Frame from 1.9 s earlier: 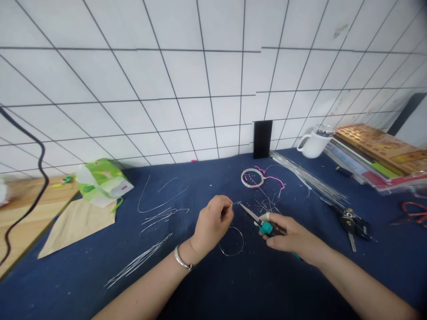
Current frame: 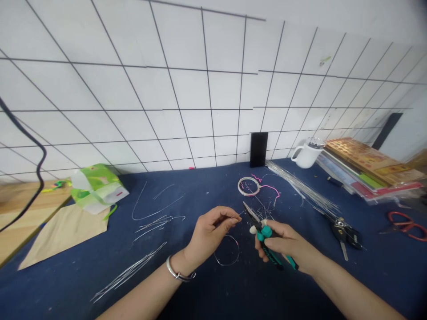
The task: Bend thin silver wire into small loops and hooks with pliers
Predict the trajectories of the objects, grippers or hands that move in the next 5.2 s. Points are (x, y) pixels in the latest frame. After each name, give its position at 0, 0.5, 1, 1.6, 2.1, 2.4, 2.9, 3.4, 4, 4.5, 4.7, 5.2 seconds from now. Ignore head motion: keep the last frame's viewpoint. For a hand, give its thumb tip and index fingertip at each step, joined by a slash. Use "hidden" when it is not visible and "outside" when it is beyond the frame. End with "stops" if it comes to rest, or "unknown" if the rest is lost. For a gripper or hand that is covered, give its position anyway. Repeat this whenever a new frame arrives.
teal needle-nose pliers: (264, 232) (263, 233) (263, 232) (263, 236) (259, 243) (254, 248) (263, 235) (256, 241) (270, 224) (262, 238) (261, 242) (261, 242)
short curved silver wire piece: (239, 217) (234, 212) (234, 212) (233, 215) (231, 218) (227, 210) (219, 203) (220, 203) (223, 209) (230, 212) (232, 214) (232, 217)
left hand: (234, 219)/(237, 217) (231, 214)/(231, 212) (230, 214)/(231, 212) (230, 215)/(229, 215) (227, 214)/(226, 219) (221, 207)/(221, 211) (212, 199)/(212, 203) (213, 200)/(213, 204) (218, 203)/(218, 208) (228, 222)/(231, 222) (228, 228)/(231, 230) (229, 228)/(231, 232)
right hand: (265, 243)/(258, 237) (263, 242)/(257, 236) (262, 243)/(260, 239) (263, 249)/(253, 239) (264, 253)/(248, 246) (263, 248)/(244, 248) (276, 226)/(250, 229) (258, 244)/(243, 236) (263, 229)/(268, 217) (264, 242)/(251, 239) (266, 250)/(250, 246) (264, 247)/(249, 247)

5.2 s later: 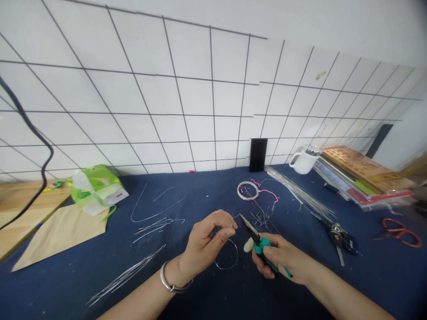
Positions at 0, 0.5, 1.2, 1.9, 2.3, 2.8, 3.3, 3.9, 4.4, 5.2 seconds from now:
teal needle-nose pliers: (261, 244) (261, 239) (264, 234) (261, 248) (259, 249) (258, 249) (258, 250) stops
short curved silver wire piece: (234, 219) (234, 217) (236, 221) (231, 208) (235, 218) (237, 219) (237, 219) (238, 221) (238, 221) (234, 222)
left hand: (231, 230)/(233, 234) (230, 226)/(232, 231) (231, 225)/(232, 231) (225, 213)/(227, 213) (231, 219)/(233, 219) (233, 221)/(235, 221) (235, 222)/(235, 222) (234, 223)/(236, 224) (234, 223)/(235, 225) (229, 217)/(230, 217)
right hand: (264, 249)/(249, 249) (255, 248)/(250, 236) (259, 242)/(260, 222) (262, 257)/(249, 252) (258, 257)/(247, 249) (256, 257)/(248, 254) (255, 257)/(253, 261) (256, 259)/(249, 260) (258, 258)/(251, 260) (258, 268)/(249, 255)

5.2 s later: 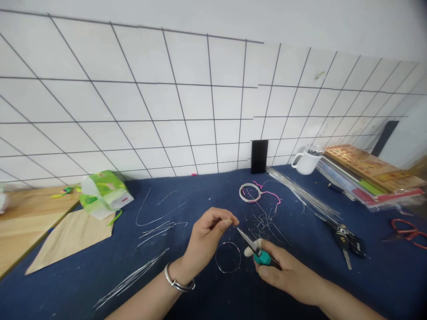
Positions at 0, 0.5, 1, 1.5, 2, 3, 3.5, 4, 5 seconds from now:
teal needle-nose pliers: (261, 256) (267, 249) (266, 251) (265, 252) (265, 252) (265, 253) (262, 254) stops
left hand: (229, 220)/(230, 220) (233, 222)/(235, 222) (238, 226)/(240, 229) (240, 227)/(240, 231) (239, 228)/(239, 230) (240, 228)/(238, 232) (240, 227)/(238, 231) (241, 229)/(238, 232) (238, 225)/(236, 229)
right hand: (259, 272)/(250, 259) (265, 263)/(260, 244) (262, 264)/(257, 253) (263, 268)/(254, 254) (262, 265)/(254, 255) (261, 267)/(261, 260) (258, 267)/(259, 266) (257, 267)/(253, 262) (256, 267)/(252, 260)

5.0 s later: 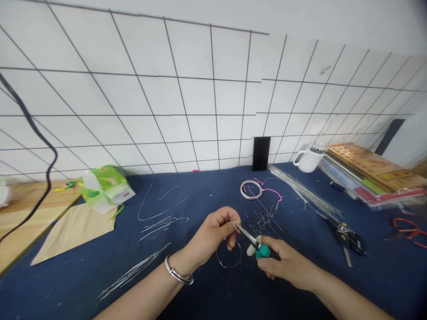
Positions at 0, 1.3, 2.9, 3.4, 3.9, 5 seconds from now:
teal needle-nose pliers: (262, 251) (263, 244) hidden (248, 242) (209, 195) (212, 193)
short curved silver wire piece: (236, 225) (236, 224) (213, 216) stops
right hand: (258, 263)/(254, 256) (259, 256)/(259, 248) unknown

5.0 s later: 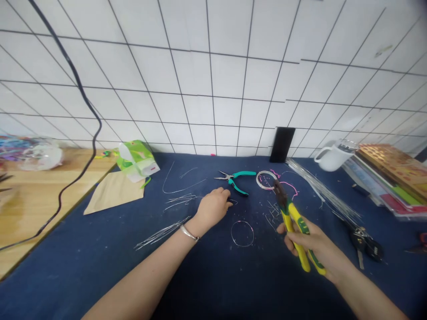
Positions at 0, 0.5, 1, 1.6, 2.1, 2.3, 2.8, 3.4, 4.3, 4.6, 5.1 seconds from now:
yellow and green combination pliers: (292, 220) (346, 238) (271, 238) (273, 247) (275, 249) (274, 249) (274, 250) (274, 250) (274, 246) (275, 245) (277, 255)
short curved silver wire piece: (232, 201) (231, 198) (239, 192) (247, 204) (248, 209) (248, 211) (248, 214) (247, 217) stops
left hand: (231, 203)/(229, 200) (229, 197)/(230, 200) (237, 192)/(239, 194) (246, 204)/(246, 208) (248, 209)/(248, 212) (248, 210)/(248, 213) (249, 214)/(254, 211) (247, 215)/(254, 211) (245, 213)/(256, 215) (244, 213)/(257, 214) (247, 210)/(254, 211)
right hand: (289, 230)/(283, 226) (337, 251)/(326, 239) (272, 263)/(257, 239) (277, 274)/(258, 249) (279, 277)/(265, 255) (279, 278)/(264, 254) (279, 278)/(265, 256) (279, 282)/(268, 263) (275, 257)/(267, 231) (279, 259)/(268, 230) (285, 283)/(268, 263)

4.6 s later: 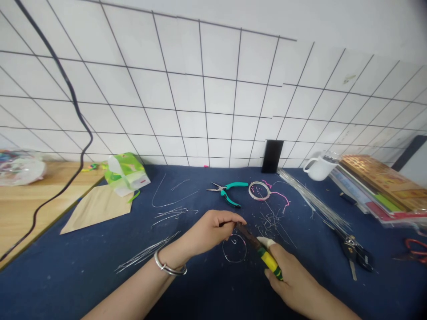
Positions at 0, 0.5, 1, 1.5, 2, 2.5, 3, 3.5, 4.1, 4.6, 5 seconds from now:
yellow and green combination pliers: (266, 258) (267, 268) (268, 263) (268, 263) (269, 262) (269, 261) (269, 256) (270, 259) (268, 261) (271, 256) (270, 256)
right hand: (270, 272)/(258, 241) (275, 298)/(258, 277) (273, 292)/(260, 273) (270, 288)/(261, 271) (270, 287)/(260, 266) (263, 281)/(260, 268) (275, 279)/(261, 239) (271, 282)/(259, 245) (269, 273)/(261, 240) (280, 266)/(267, 237) (281, 272)/(265, 235)

